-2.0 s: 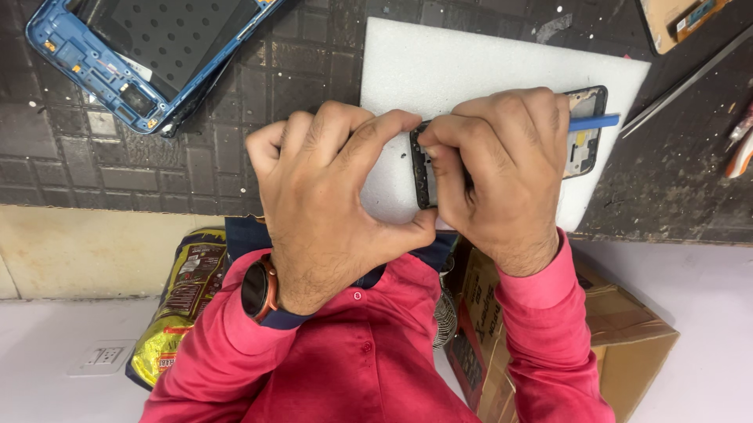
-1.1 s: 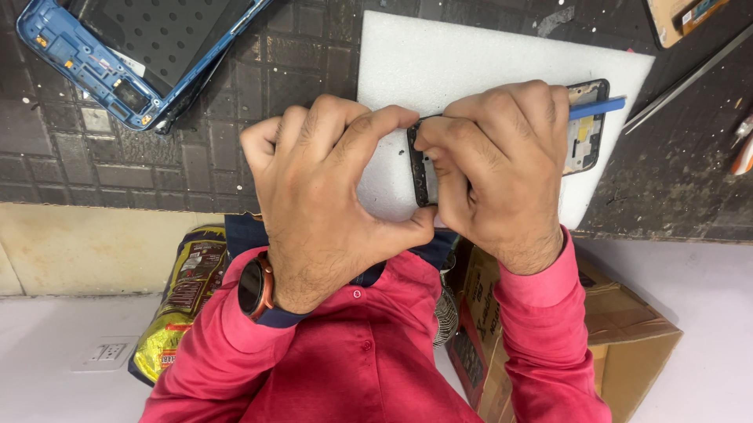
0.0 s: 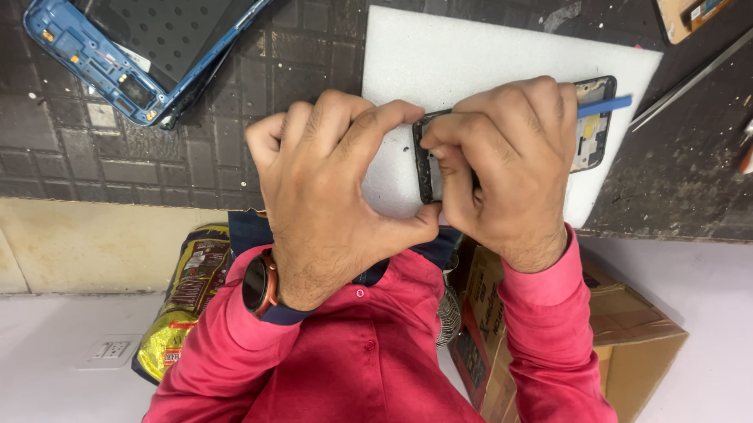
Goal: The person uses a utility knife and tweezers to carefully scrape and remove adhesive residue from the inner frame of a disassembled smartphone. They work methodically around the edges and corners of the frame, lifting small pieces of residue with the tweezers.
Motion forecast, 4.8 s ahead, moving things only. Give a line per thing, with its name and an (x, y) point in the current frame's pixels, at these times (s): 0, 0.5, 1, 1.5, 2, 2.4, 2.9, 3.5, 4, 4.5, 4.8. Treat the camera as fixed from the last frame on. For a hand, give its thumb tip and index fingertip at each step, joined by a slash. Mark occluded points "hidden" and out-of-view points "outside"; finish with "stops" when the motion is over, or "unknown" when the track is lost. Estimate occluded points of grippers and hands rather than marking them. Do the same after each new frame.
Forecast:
black and silver phone inner frame: (515, 141) (513, 139) (517, 141) (513, 146) (510, 152) (509, 149) (507, 149) (512, 150) (512, 152) (499, 173) (499, 173)
blue utility knife: (537, 119) (533, 119) (537, 120) (532, 121) (532, 129) (530, 126) (529, 126) (534, 128) (538, 133) (555, 162) (550, 149)
left hand: (427, 206)/(412, 118) (427, 203)/(413, 117) (428, 202)/(413, 119) (427, 205)/(409, 122) (426, 208)/(405, 125) (426, 205)/(407, 121) (425, 207)/(407, 121) (427, 206)/(408, 123) (426, 207)/(405, 125) (410, 228)/(401, 132) (409, 224)/(398, 117)
right hand: (437, 141)/(437, 135) (435, 138)/(433, 135) (434, 139)/(436, 133) (436, 146)/(435, 141) (437, 143)/(439, 141) (436, 147)/(434, 142) (435, 148)/(434, 143) (433, 147)/(434, 143) (443, 143)/(451, 144) (456, 162)/(473, 179) (462, 136)/(470, 137)

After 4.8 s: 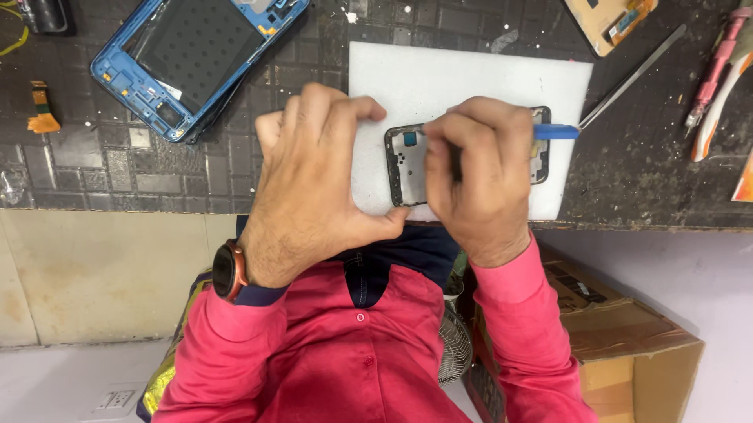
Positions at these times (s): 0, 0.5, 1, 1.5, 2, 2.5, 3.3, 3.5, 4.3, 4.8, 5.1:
blue utility knife: (506, 132) (489, 151) (486, 157) (484, 153) (487, 152) (486, 161) (489, 168) stops
left hand: (400, 211)/(381, 115) (402, 206)/(390, 121) (401, 203)/(390, 125) (399, 203)/(391, 128) (400, 208)/(391, 127) (400, 204)/(392, 117) (398, 206)/(393, 122) (398, 205)/(395, 122) (398, 208)/(393, 123) (400, 207)/(392, 121) (399, 204)/(396, 118)
right hand: (436, 131)/(440, 127) (418, 132)/(422, 130) (420, 132)/(423, 128) (412, 136)/(415, 130) (413, 140)/(410, 133) (411, 182)/(411, 175) (413, 190)/(409, 183) (410, 196)/(409, 190) (413, 196)/(410, 188) (415, 191)/(409, 186) (412, 198)/(408, 190)

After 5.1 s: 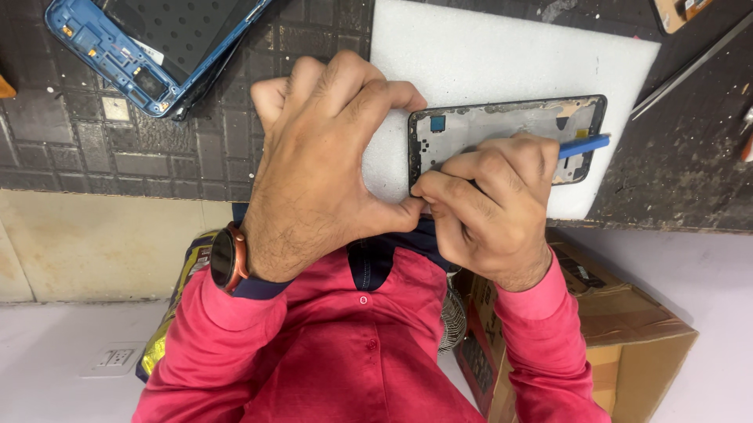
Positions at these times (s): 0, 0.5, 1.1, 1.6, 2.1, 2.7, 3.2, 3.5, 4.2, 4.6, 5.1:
black and silver phone inner frame: (507, 146) (514, 147) (516, 155) (517, 160) (570, 176) (533, 182) (507, 176) (504, 164) (525, 159) stops
blue utility knife: (521, 163) (526, 165) (582, 208) (669, 254) (714, 360) (679, 271) (594, 152) (597, 145) (545, 150) stops
left hand: (418, 200)/(424, 102) (418, 201)/(424, 106) (424, 214)/(424, 98) (548, 163)/(620, 107) (587, 158)/(656, 99) (512, 167)/(465, 107) (456, 186)/(426, 114) (437, 211)/(428, 83) (449, 197)/(456, 96) (447, 195)/(454, 98) (441, 203)/(455, 98)
right hand: (431, 191)/(428, 185) (435, 193)/(431, 184) (526, 242)/(537, 257) (680, 330)/(658, 313) outside/(734, 408) (661, 256)/(672, 262) (527, 138)/(535, 135) (517, 134)/(526, 132) (463, 132)/(468, 116) (463, 135)/(467, 124) (459, 142)/(460, 131)

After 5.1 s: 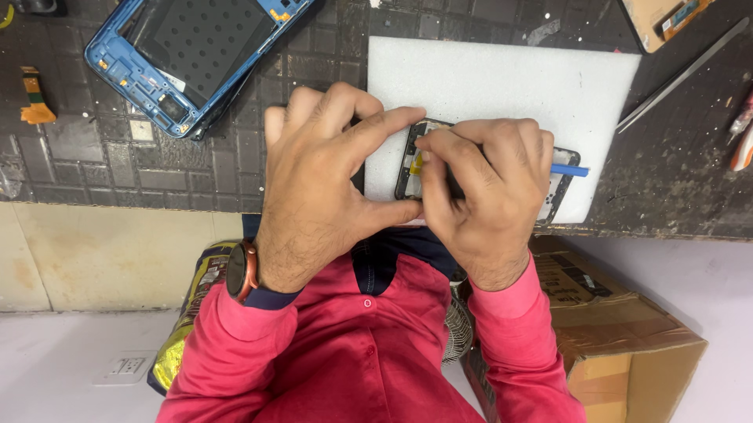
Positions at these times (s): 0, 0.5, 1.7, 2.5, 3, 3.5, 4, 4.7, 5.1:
blue utility knife: (509, 161) (508, 172) (504, 178) (503, 178) (503, 173) (732, 148) (727, 132) stops
metal tweezers: (681, 76) (681, 76) (681, 76) (681, 76) (681, 76) (681, 76) (698, 69) outside (490, 268)
left hand: (415, 210)/(420, 114) (418, 216)/(419, 122) (417, 224)/(415, 129) (420, 218)/(417, 124) (419, 219)/(414, 126) (424, 224)/(416, 131) (425, 228)/(416, 131) (425, 226)/(414, 128) (422, 220)/(417, 127)
right hand: (430, 154)/(427, 143) (433, 156)/(430, 148) (427, 178)/(422, 169) (426, 182)/(420, 172) (423, 188)/(418, 180) (696, 141)/(697, 127) (643, 110)/(685, 99) (730, 177)/(728, 159) (440, 225)/(470, 232)

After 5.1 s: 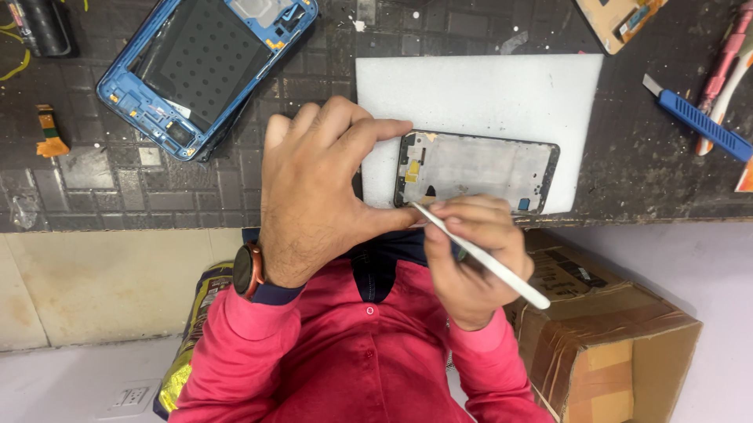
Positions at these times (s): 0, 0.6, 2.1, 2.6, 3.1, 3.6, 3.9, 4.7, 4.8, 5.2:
black and silver phone inner frame: (475, 172) (472, 169) (472, 170) (473, 171) (473, 171) (472, 172) (476, 173) (475, 174) (480, 178) (499, 175)
metal tweezers: (480, 255) (463, 246) (442, 255) (440, 259) (441, 259) (439, 259) (435, 261) (490, 252) (515, 263) (615, 268)
left hand: (414, 217)/(402, 129) (418, 212)/(399, 128) (410, 211)/(399, 127) (415, 212)/(399, 126) (412, 213)/(399, 128) (411, 215)/(398, 128) (404, 212)/(399, 129) (419, 219)/(402, 132) (425, 221)/(416, 124) (471, 196)/(497, 132)
right hand: (431, 220)/(459, 224) (422, 217)/(452, 225) (407, 227)/(430, 226) (404, 228)/(425, 229) (405, 229)/(429, 230) (401, 227)/(423, 227) (398, 222)/(416, 227) (456, 231)/(479, 217) (485, 247)/(502, 227) (592, 255)/(585, 242)

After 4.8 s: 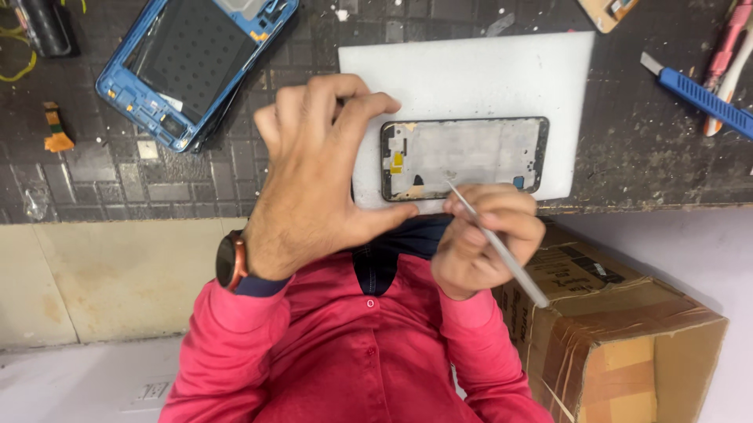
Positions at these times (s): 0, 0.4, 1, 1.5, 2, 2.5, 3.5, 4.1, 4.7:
black and silver phone inner frame: (462, 159) (489, 158) (549, 64) (379, 65) (373, 90) (392, 72) (376, 74) stops
metal tweezers: (498, 243) (600, 248) (634, 244) (596, 139) (573, 128) (617, 123) (589, 74) (575, 93) (578, 96)
left hand: (412, 206)/(393, 105) (461, 181)/(485, 114) (530, 74)/(492, 46) (400, 87)/(343, 41) (409, 124)/(385, 94) (421, 95)/(367, 43) (400, 97)/(378, 68) stops
right hand: (472, 231)/(491, 211) (588, 238)/(582, 225) (607, 227)/(602, 221) (535, 143)/(542, 138) (507, 126)/(513, 122) (550, 120)/(555, 119) (521, 87)/(522, 87) (506, 97)/(502, 105) (516, 99)/(510, 105)

